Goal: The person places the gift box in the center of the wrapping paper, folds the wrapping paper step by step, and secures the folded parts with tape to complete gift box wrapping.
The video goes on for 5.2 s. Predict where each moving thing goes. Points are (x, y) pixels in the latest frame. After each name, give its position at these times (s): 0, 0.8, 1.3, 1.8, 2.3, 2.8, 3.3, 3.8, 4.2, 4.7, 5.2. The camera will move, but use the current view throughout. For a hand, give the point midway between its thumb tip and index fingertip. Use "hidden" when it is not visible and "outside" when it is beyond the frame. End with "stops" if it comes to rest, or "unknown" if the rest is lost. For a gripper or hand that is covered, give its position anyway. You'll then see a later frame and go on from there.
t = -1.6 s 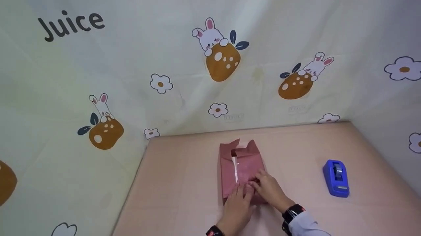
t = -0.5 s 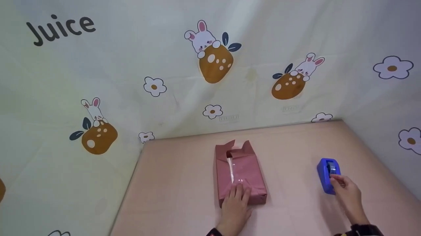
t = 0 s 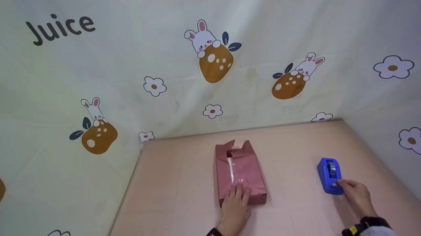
right hand: (338, 182) (335, 183) (334, 182) (334, 182) (335, 183) (336, 184) (334, 189) (331, 198) stops

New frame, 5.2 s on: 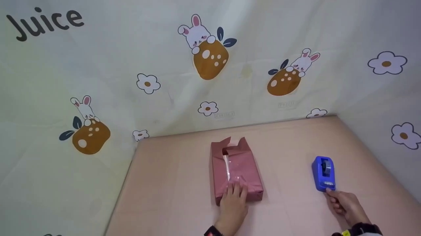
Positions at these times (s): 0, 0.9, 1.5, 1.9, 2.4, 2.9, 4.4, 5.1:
strip of clear tape: (329, 186) (329, 190) (328, 190) (327, 191) (322, 192) (302, 189) (247, 192) (247, 195)
right hand: (325, 196) (325, 199) (325, 198) (324, 198) (317, 197) (299, 194) (247, 205) (246, 207)

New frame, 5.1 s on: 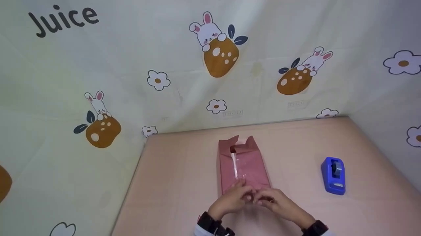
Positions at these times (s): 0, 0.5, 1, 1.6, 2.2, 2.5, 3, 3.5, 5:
strip of clear tape: (254, 193) (255, 193) (256, 191) (256, 191) (263, 177) (249, 175) stops
left hand: (250, 201) (250, 200) (250, 193) (250, 197) (252, 194) (249, 192) (246, 191) (247, 184) (252, 186)
right hand: (254, 205) (255, 204) (255, 191) (255, 196) (259, 181) (249, 175) (246, 173) (247, 173) (249, 170)

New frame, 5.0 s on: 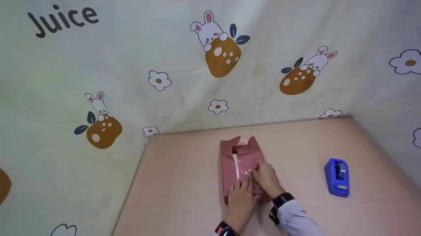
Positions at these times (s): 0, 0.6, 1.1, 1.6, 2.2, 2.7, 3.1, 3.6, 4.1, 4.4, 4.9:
gift box in pink wrapping paper: (245, 171) (245, 171) (245, 171) (245, 171) (244, 171) (250, 168) (254, 169) (256, 172) (257, 173) (257, 174) (251, 173)
left hand: (254, 188) (253, 194) (252, 201) (251, 208) (248, 202) (235, 186) (229, 173) (230, 166) (231, 162) (229, 162) (225, 166)
right hand: (251, 172) (253, 172) (260, 175) (259, 183) (258, 188) (250, 193) (238, 197) (228, 200) (235, 206) (258, 176) (264, 159)

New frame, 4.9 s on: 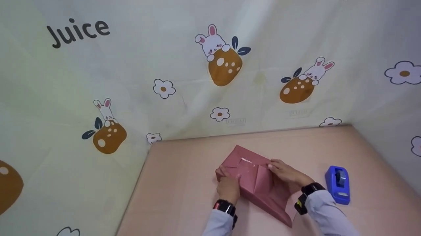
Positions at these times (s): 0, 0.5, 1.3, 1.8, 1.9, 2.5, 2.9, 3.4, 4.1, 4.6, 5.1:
left hand: (227, 172) (232, 168) (241, 168) (242, 171) (244, 171) (255, 184) (254, 186) (251, 186) (248, 188) (251, 201) (250, 185)
right hand: (265, 166) (268, 177) (267, 191) (263, 177) (262, 177) (261, 183) (262, 184) (265, 185) (269, 189) (270, 189) (263, 186)

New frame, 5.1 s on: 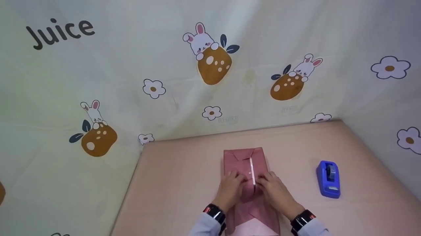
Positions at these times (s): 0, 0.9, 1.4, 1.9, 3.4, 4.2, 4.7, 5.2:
gift box in pink wrapping paper: (247, 179) (247, 179) (247, 179) (246, 178) (245, 178) (245, 177) (245, 175) (244, 171)
left hand: (242, 183) (252, 183) (245, 185) (248, 203) (219, 194) (232, 203) (228, 198) (228, 192)
right hand: (255, 184) (263, 183) (262, 190) (259, 199) (256, 208) (255, 210) (256, 203) (255, 196)

